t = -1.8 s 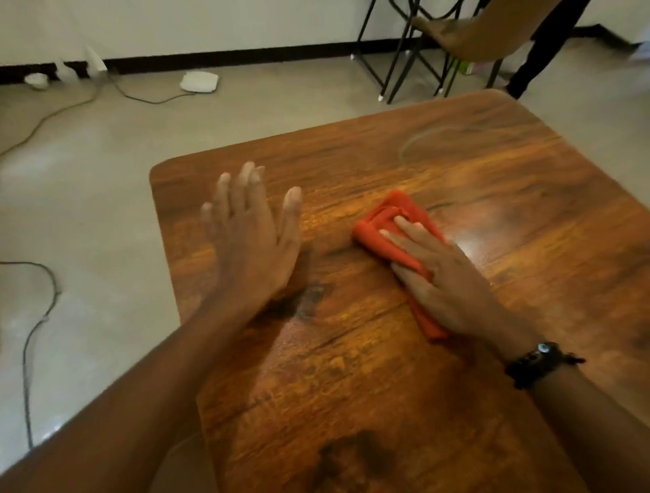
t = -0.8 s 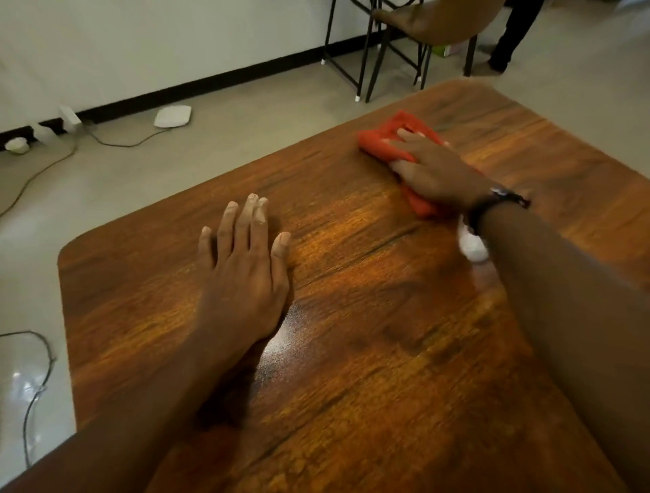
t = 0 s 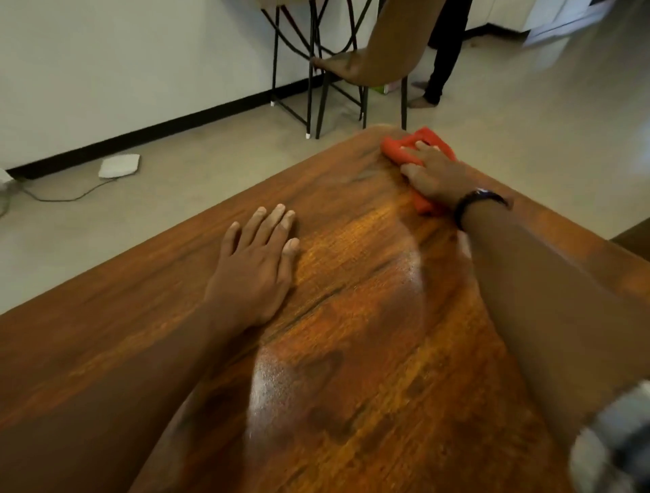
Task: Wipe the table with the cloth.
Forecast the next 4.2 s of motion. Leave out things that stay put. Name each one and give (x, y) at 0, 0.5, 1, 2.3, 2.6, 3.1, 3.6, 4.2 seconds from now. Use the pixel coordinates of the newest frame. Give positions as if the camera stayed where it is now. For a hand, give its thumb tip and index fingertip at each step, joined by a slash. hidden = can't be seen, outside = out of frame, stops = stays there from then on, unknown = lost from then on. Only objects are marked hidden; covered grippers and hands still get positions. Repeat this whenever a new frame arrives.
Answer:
red cloth: (422, 165) (396, 207) (303, 177) (431, 160) (433, 158) (458, 226) (402, 379) hidden
left hand: (292, 241)/(291, 208) (289, 238)/(276, 201) (287, 233)/(270, 195) (283, 233)/(277, 203) (285, 234)/(279, 203) (287, 234)/(279, 208) (320, 396)/(315, 339) unknown
right hand: (402, 160)/(399, 140) (388, 217)/(374, 185) (280, 185)/(261, 168) (418, 162)/(413, 147) (415, 152)/(410, 137) (446, 233)/(437, 200) (365, 414)/(351, 352) unknown

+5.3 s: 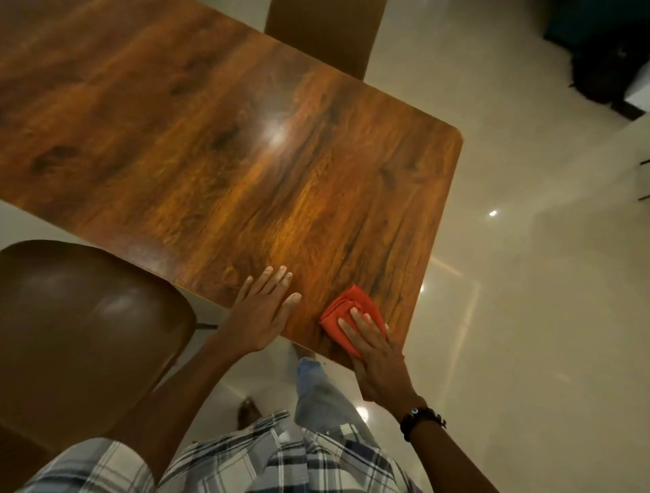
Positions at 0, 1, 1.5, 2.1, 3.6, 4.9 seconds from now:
red cloth: (352, 321) (342, 111) (442, 138) (379, 309) (275, 140) (360, 315)
left hand: (294, 294)/(290, 271) (335, 183)/(324, 164) (335, 186)/(324, 166) (310, 290)/(302, 269) (248, 189)/(235, 193) (238, 323)/(234, 294)
right hand: (352, 351)/(346, 319) (329, 115)/(328, 99) (431, 141)/(436, 127) (363, 331)/(369, 299) (263, 155)/(257, 133) (328, 322)/(342, 301)

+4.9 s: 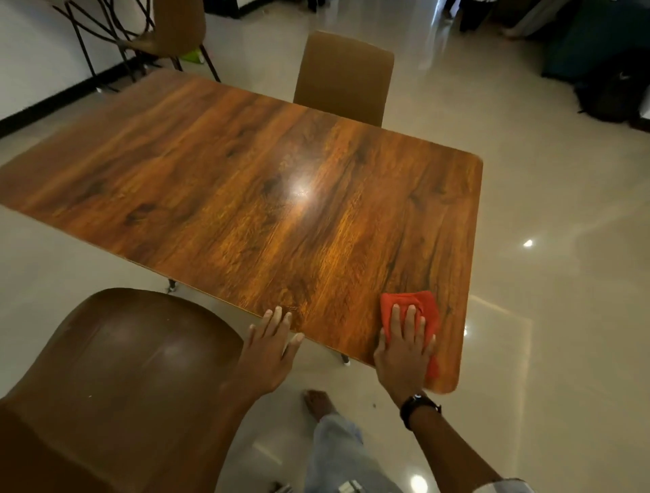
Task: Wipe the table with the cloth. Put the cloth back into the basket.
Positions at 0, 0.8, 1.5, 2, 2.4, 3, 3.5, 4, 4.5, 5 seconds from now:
red cloth: (410, 325) (335, 146) (266, 244) (200, 338) outside outside outside outside hidden hidden
left hand: (297, 334)/(289, 311) (275, 213)/(263, 207) (231, 253)/(217, 253) (176, 390)/(167, 387) outside outside outside outside unknown
right hand: (380, 334)/(390, 315) (321, 149)/(322, 137) (257, 266)/(246, 246) (174, 330)/(185, 321) outside outside outside outside unknown

